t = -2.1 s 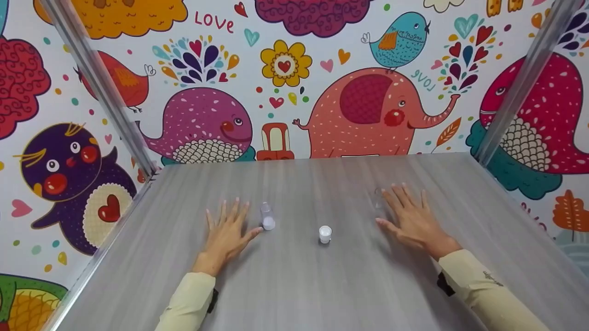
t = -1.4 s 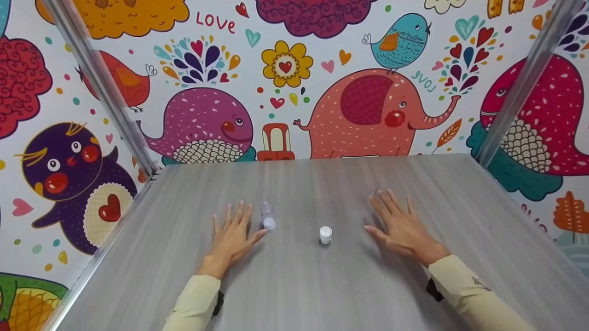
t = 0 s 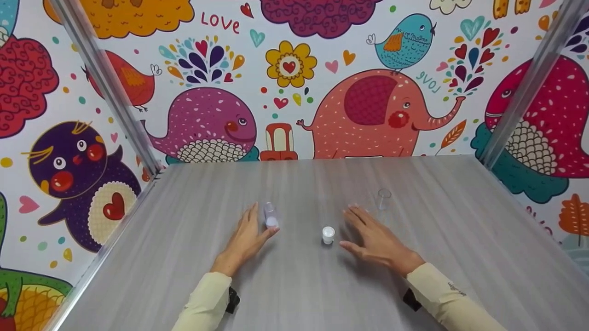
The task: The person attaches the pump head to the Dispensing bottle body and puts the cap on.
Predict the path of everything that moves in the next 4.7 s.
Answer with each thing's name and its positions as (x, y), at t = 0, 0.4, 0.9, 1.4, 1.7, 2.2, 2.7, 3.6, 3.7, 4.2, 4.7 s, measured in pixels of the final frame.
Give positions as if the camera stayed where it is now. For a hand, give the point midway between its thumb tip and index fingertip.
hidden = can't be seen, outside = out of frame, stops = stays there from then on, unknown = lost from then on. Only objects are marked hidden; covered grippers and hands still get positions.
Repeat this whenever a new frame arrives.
right hand: (342, 232) (338, 234) (331, 234) (328, 234) stops

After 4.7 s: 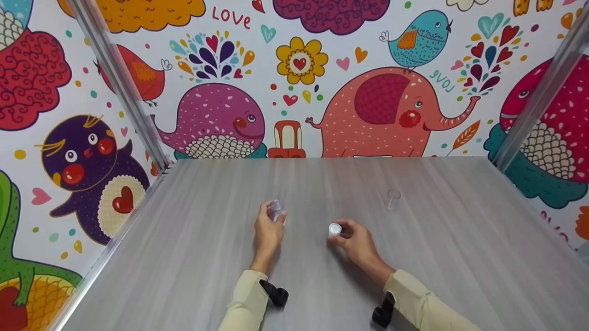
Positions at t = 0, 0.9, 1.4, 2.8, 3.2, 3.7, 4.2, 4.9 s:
white pump head: (334, 230) (334, 216) (328, 211) (309, 201) (303, 199) (293, 197) (289, 195) (287, 194)
right hand: (331, 236) (333, 221) (325, 217) (305, 207) (298, 206) (290, 203) (285, 200) (283, 201)

